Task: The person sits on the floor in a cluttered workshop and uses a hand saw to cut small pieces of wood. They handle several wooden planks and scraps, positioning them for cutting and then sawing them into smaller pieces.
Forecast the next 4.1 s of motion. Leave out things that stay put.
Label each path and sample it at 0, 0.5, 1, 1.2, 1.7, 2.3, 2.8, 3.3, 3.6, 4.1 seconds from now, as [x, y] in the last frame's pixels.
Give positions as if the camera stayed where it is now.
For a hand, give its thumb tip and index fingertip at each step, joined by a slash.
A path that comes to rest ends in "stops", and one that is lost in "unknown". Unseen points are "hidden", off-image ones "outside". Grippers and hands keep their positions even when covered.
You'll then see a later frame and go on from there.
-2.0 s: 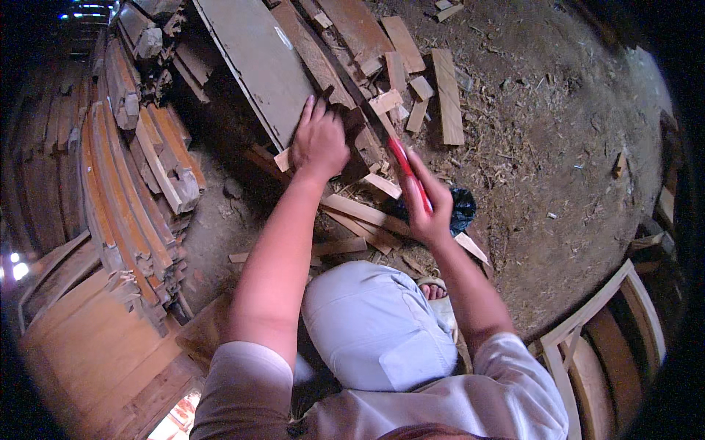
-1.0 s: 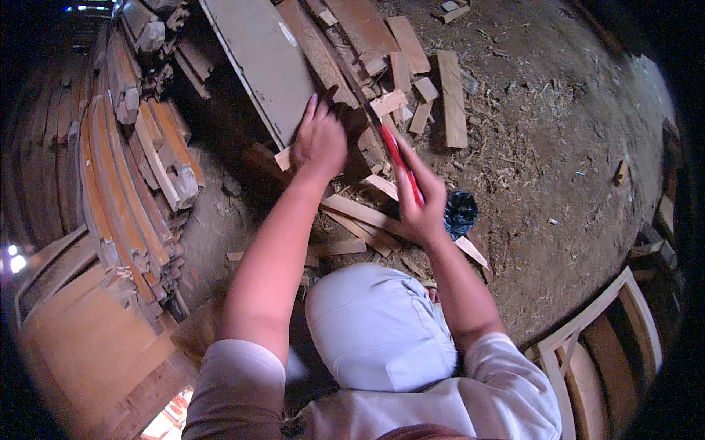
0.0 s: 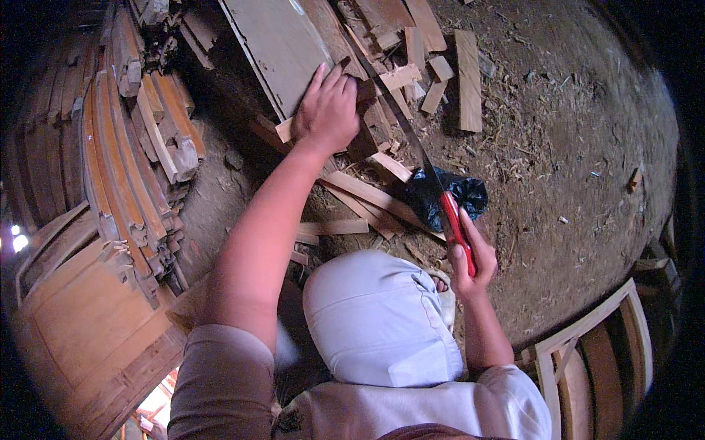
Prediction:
hand saw with red handle: [432, 176] [407, 117] [397, 97] [412, 149] [399, 101] [399, 102] [395, 91] [411, 131] [421, 139] [446, 178]
left hand: [348, 102]/[348, 83] [351, 98]/[347, 88] [349, 102]/[343, 95] [351, 103]/[350, 87] [348, 107]/[343, 97] [347, 111]/[341, 101] [346, 108]/[343, 91] [351, 102]/[352, 87] [356, 102]/[356, 88] [371, 96]/[361, 80]
right hand: [452, 250]/[461, 213] [425, 185]/[433, 149] [415, 157]/[421, 123] [434, 216]/[440, 182] [418, 163]/[423, 130] [415, 160]/[420, 126] [409, 149]/[415, 116] [434, 192]/[439, 157] [442, 197]/[449, 161] [469, 260]/[483, 219]

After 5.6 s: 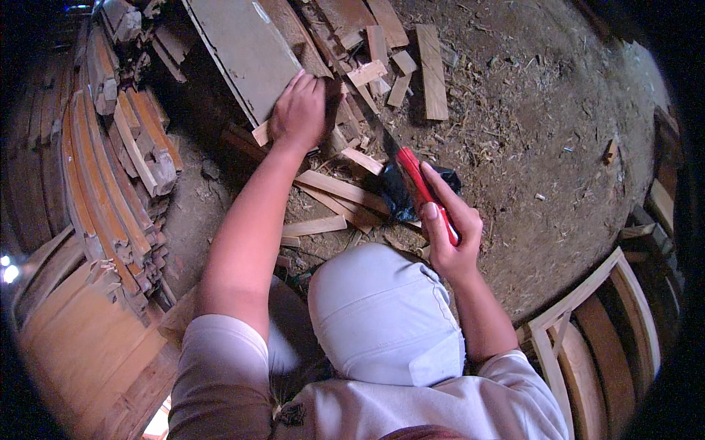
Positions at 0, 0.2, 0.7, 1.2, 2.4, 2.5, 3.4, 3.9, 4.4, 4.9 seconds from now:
hand saw with red handle: [392, 143] [397, 146] [374, 120] [389, 155] [402, 186] [386, 149] [387, 148] [371, 108] [365, 85] [365, 97]
left hand: [317, 96]/[318, 80] [315, 97]/[316, 84] [316, 105]/[314, 93] [319, 107]/[315, 93] [317, 112]/[315, 97] [316, 111]/[313, 99] [316, 109]/[315, 94] [315, 111]/[314, 96] [315, 111]/[313, 102] [310, 113]/[307, 101]
right hand: [428, 205]/[428, 167] [430, 207]/[432, 169] [394, 170]/[396, 137] [418, 211]/[418, 181] [422, 236]/[419, 205] [410, 204]/[408, 172] [409, 204]/[407, 173] [395, 166]/[394, 133] [387, 139]/[386, 109] [389, 152]/[387, 120]

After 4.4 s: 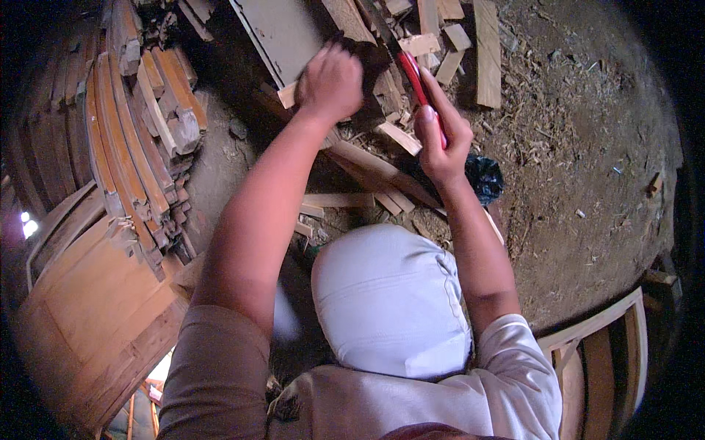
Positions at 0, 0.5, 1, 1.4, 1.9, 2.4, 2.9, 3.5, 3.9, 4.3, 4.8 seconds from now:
hand saw with red handle: [403, 59] [405, 72] [441, 192] [543, 166] [260, 376] stops
narrow pale wood strip: [357, 67] [354, 70] [357, 72] [350, 62] [212, 235] [204, 240] [214, 241] [231, 235] [239, 232] [244, 227] [248, 214]
left hand: [349, 82]/[347, 71] [342, 83]/[340, 70] [359, 75]/[360, 60] [369, 63]/[362, 40] [226, 239]/[220, 223] [206, 243]/[205, 238] [213, 244]/[215, 240] [231, 238]/[233, 237] [244, 234]/[243, 232] [248, 230]/[247, 226] [253, 220]/[251, 219]
right hand: [425, 121]/[427, 88] [426, 137]/[427, 101] [459, 256]/[463, 224] [519, 224]/[537, 189] [357, 184]/[315, 119] [240, 233]/[249, 218] [235, 224]/[243, 216] [258, 224]/[267, 215] [263, 220]/[274, 209] [266, 223]/[262, 194] [521, 184]/[532, 170]

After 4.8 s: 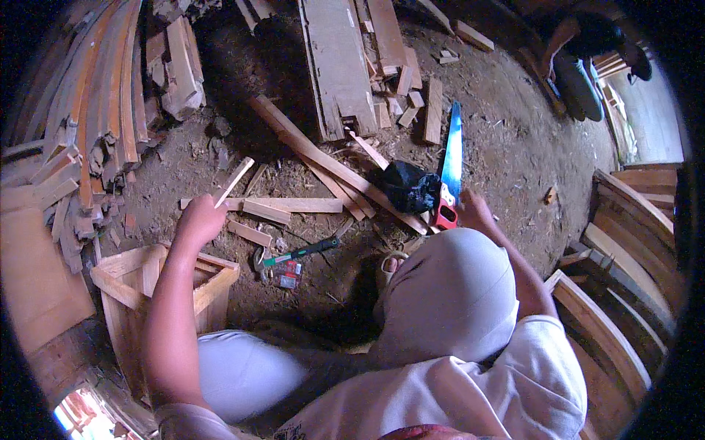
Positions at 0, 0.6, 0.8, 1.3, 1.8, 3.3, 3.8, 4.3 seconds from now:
hand saw with red handle: [451, 170] [430, 176] [432, 174] [502, 24] outside [89, 85] [118, 73] [128, 77]
narrow pale wood strip: [218, 198] [221, 190] [223, 185] [190, 149] [105, 110] [134, 96] [143, 82] [135, 85]
left hand: [225, 203]/[217, 207] [233, 200]/[222, 196] [234, 189]/[221, 187] [198, 158]/[187, 153] [115, 110]/[106, 113] [140, 98]/[132, 96] [142, 89]/[138, 81] [137, 86]/[135, 84]
right hand: [451, 204]/[458, 195] [445, 228]/[452, 214] [453, 219]/[462, 206] [512, 157]/[513, 148] [541, 103]/[527, 101] [161, 90]/[168, 116] [157, 86]/[166, 101] [139, 85]/[139, 70]

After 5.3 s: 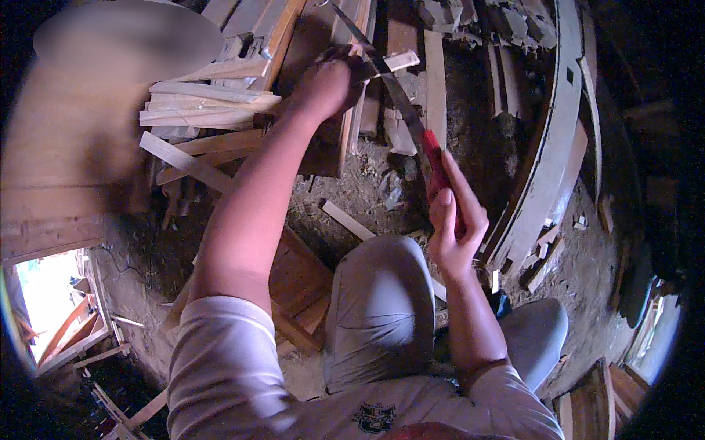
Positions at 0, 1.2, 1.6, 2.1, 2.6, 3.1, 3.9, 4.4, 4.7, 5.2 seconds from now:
hand saw with red handle: [413, 121] [396, 86] [408, 90] [415, 124] [413, 117] [399, 74] [406, 92] [393, 70] [415, 127] [409, 107]
left hand: [357, 82]/[354, 73] [356, 77]/[351, 57] [362, 79]/[359, 67] [341, 80]/[339, 72] [340, 82]/[339, 74] [368, 71]/[365, 70] [354, 81]/[351, 75] [365, 72]/[365, 69] [346, 78]/[344, 71] [349, 74]/[345, 71]
right hand: [445, 183]/[446, 152] [430, 142]/[429, 112] [439, 146]/[438, 116] [453, 191]/[449, 158] [449, 175]/[446, 143] [440, 144]/[436, 116] [438, 155]/[435, 123] [432, 135]/[427, 105] [461, 187]/[456, 153] [455, 157]/[450, 125]

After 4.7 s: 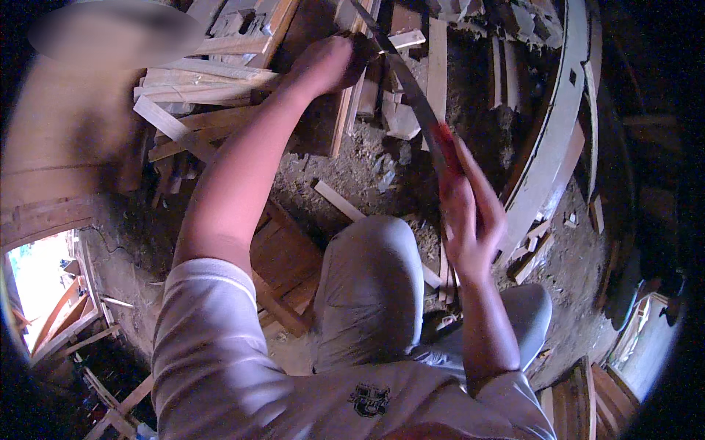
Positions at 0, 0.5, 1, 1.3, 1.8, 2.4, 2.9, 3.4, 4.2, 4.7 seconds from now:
hand saw with red handle: [424, 112] [420, 92] [404, 54] [434, 141] [423, 134] [524, 318] [550, 287] [515, 288] [503, 274] [505, 277]
narrow pale wood strip: [372, 46] [378, 48] [387, 47] [384, 49] [385, 51] [383, 49] [550, 274] [511, 294] [498, 279] [498, 284]
flat pale wood slat: [299, 141] [299, 141] [299, 141] [299, 141] [299, 141] [299, 141] [299, 141] [299, 141] [220, 152] [209, 130]
left hand: [356, 59]/[354, 52] [359, 55]/[355, 52] [364, 60]/[361, 53] [354, 63]/[349, 56] [357, 60]/[354, 51] [378, 55]/[372, 42] [552, 288]/[551, 266] [391, 235]/[374, 187] [217, 150]/[229, 126] [205, 142]/[212, 113]
right hand: [465, 176]/[462, 142] [462, 146]/[459, 115] [446, 124]/[443, 96] [458, 195]/[462, 161] [445, 200]/[450, 169] [520, 388]/[527, 362] [537, 313]/[565, 291] [507, 317]/[526, 293] [497, 299]/[513, 276] [498, 297]/[512, 276]

